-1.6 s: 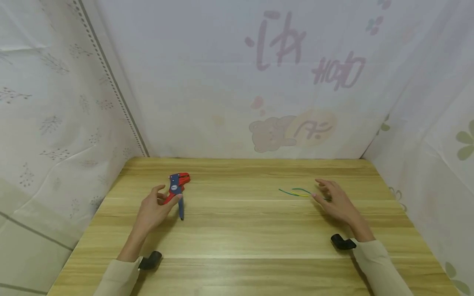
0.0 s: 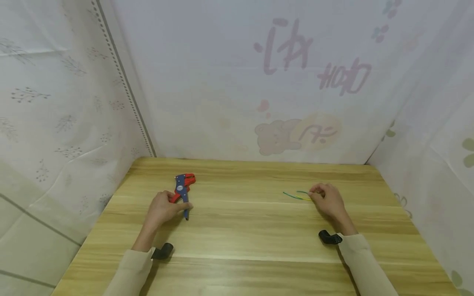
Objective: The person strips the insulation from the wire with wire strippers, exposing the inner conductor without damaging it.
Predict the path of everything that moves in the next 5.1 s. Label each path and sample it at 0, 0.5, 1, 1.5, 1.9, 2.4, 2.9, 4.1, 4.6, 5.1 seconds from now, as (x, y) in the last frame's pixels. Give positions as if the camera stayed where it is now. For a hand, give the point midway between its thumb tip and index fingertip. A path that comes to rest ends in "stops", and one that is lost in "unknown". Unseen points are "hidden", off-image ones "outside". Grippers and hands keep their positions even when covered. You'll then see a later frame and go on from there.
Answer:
red and blue wire stripper: (181, 189) (179, 190) (181, 191) (183, 191) (182, 191) (191, 194) (194, 195) (207, 198) (214, 198) (220, 198)
long green wire: (314, 195) (314, 195) (315, 194) (317, 193) (317, 190) (316, 192) (313, 191) (302, 190) (300, 189) (297, 188)
left hand: (177, 204) (178, 207) (179, 208) (180, 208) (184, 206) (195, 204) (200, 204) (215, 210) (221, 210) (226, 211)
right hand: (307, 193) (306, 194) (307, 194) (310, 192) (308, 191) (305, 192) (303, 191) (291, 190) (288, 189) (286, 188)

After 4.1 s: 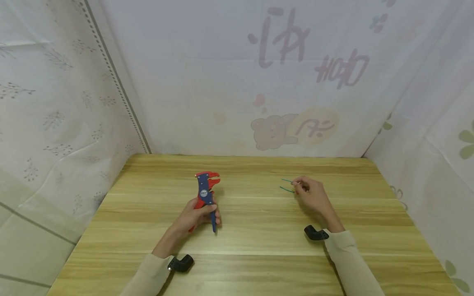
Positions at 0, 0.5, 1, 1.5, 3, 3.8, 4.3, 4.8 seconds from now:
red and blue wire stripper: (204, 195) (210, 195) (216, 194) (221, 194) (232, 192) (236, 194) stops
long green wire: (299, 184) (297, 183) (294, 183) (290, 182) (283, 179) (278, 180) (276, 180) (272, 181)
left hand: (211, 206) (218, 206) (223, 207) (227, 206) (239, 204) (244, 206) stops
right hand: (288, 184) (285, 183) (283, 183) (279, 182) (272, 180) (267, 181) (265, 182) (262, 183)

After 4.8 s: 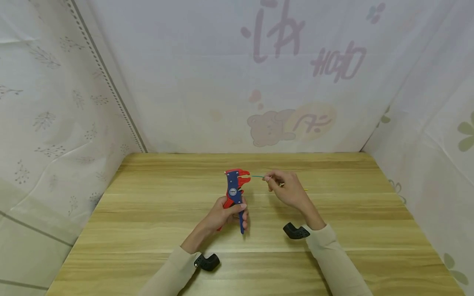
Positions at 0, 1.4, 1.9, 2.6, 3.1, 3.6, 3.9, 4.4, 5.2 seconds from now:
red and blue wire stripper: (233, 193) (234, 197) (235, 197) (233, 198) (231, 196) (228, 194) (226, 195) (221, 195) (222, 196)
long green wire: (270, 178) (266, 181) (265, 182) (264, 183) (264, 182) (271, 180) (274, 179) (279, 176) (290, 176)
left hand: (242, 206) (242, 211) (242, 212) (242, 211) (240, 209) (237, 207) (235, 208) (230, 208) (230, 210)
right hand: (259, 180) (257, 183) (256, 184) (255, 186) (255, 185) (260, 182) (262, 180) (268, 177) (280, 173)

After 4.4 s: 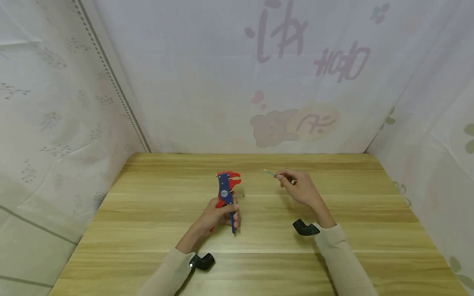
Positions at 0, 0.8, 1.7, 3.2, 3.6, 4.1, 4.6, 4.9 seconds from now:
long green wire: (282, 177) (293, 177) (312, 173) (319, 179) stops
right hand: (271, 178) (283, 174) (302, 172) (311, 180) (309, 177) (304, 179) (300, 188) (301, 190)

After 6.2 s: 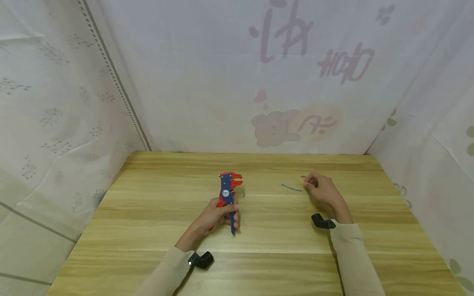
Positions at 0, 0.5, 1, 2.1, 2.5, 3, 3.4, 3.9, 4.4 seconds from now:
yellow wire: (306, 183) (303, 180) (298, 179) (291, 178) (288, 179) (285, 180) (282, 180) (280, 181) (276, 182)
right hand: (301, 185) (298, 183) (293, 181) (285, 182) (283, 182) (279, 183) (277, 184) (274, 185) (271, 186)

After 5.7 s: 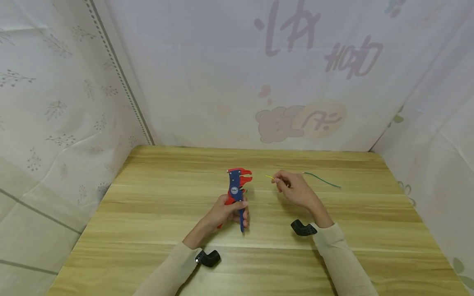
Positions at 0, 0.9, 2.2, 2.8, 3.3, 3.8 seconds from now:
yellow wire: (275, 179) (269, 180) (266, 180) (262, 182) stops
right hand: (269, 182) (265, 183) (263, 184) (260, 185) stops

